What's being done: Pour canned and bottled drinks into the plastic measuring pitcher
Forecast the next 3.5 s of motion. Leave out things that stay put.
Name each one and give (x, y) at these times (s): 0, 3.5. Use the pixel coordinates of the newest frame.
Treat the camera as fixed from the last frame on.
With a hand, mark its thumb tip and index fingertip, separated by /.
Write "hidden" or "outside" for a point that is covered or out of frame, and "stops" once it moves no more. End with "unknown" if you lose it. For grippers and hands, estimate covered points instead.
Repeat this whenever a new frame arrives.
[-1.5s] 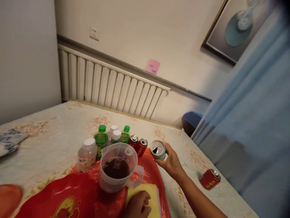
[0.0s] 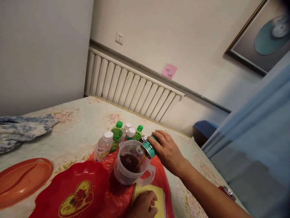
teal drink can: (149, 147) (147, 157)
red drink can: (227, 193) (199, 177)
right hand: (155, 146)/(147, 138) (196, 181)/(200, 175)

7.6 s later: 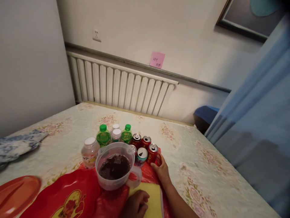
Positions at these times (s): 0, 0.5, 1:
left hand: (143, 209)/(148, 202) (144, 217)/(151, 213) outside

